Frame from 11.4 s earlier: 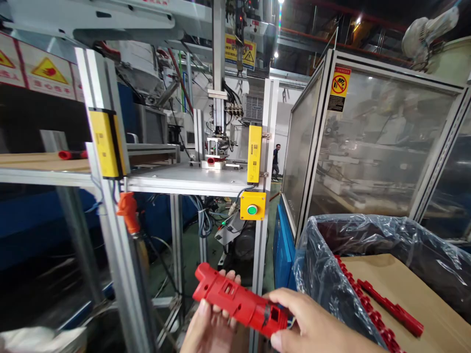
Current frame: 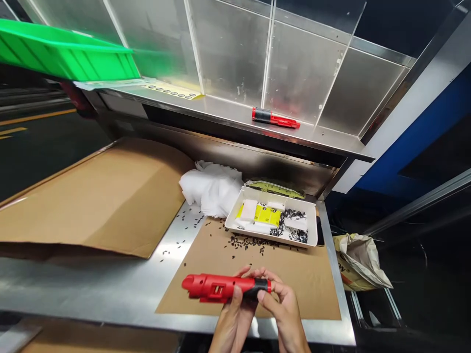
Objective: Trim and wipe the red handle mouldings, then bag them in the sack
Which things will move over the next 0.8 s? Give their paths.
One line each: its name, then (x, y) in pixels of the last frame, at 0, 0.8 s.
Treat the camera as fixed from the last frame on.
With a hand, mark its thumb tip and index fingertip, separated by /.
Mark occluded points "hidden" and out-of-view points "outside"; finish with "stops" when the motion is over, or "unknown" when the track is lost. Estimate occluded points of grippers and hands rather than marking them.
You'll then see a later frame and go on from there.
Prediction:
red handle moulding with black grip: (227, 288) (226, 233)
left hand: (236, 285)/(245, 270) (234, 230)/(241, 229)
right hand: (258, 293)/(252, 282) (253, 243)/(252, 246)

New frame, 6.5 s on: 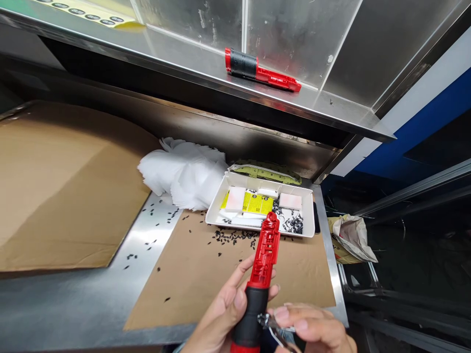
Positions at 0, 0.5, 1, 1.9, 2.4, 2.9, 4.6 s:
red handle moulding with black grip: (259, 279) (259, 280) (259, 279) (247, 277) (244, 271) (242, 268) (246, 274)
metal nail clippers: hidden hidden hidden (286, 301) (315, 330) (284, 328) (293, 288)
left hand: (243, 283)/(255, 259) (244, 282)/(257, 257) (244, 277)/(257, 257) (232, 271)/(249, 256) (228, 265)/(243, 250) (225, 264)/(236, 248) (235, 273)/(244, 248)

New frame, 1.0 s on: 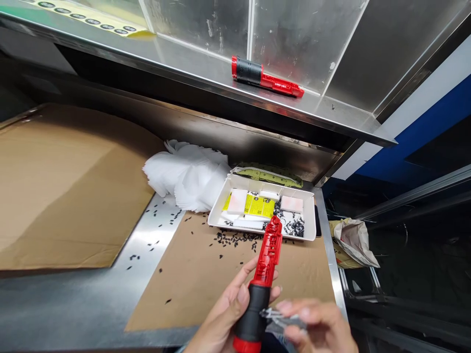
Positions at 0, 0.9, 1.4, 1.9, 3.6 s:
red handle moulding with black grip: (261, 281) (250, 279) (247, 273) (244, 270) (248, 276)
metal nail clippers: hidden (288, 303) (317, 334) (287, 331) (296, 290)
left hand: (247, 278)/(259, 260) (235, 273)/(251, 258) (231, 267)/(245, 252) (228, 266)/(239, 250) (239, 275)/(246, 250)

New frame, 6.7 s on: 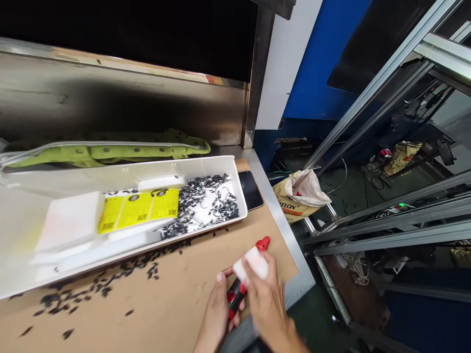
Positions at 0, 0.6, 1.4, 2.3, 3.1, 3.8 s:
red handle moulding with black grip: (244, 281) (225, 282) (226, 281) (232, 275) (230, 273) (226, 280)
pinkish-white wiping sponge: (251, 266) (248, 253) (237, 260) (226, 288) (259, 235) (245, 261)
left hand: (226, 272)/(238, 271) (222, 270)/(228, 288) (222, 269)/(223, 292) (224, 268)/(216, 293) (221, 269)/(214, 294) (227, 265)/(217, 289)
right hand: (252, 276)/(243, 255) (248, 270)/(239, 250) (237, 276)/(229, 252) (237, 278)/(229, 255) (250, 263)/(244, 242) (247, 273)/(241, 250)

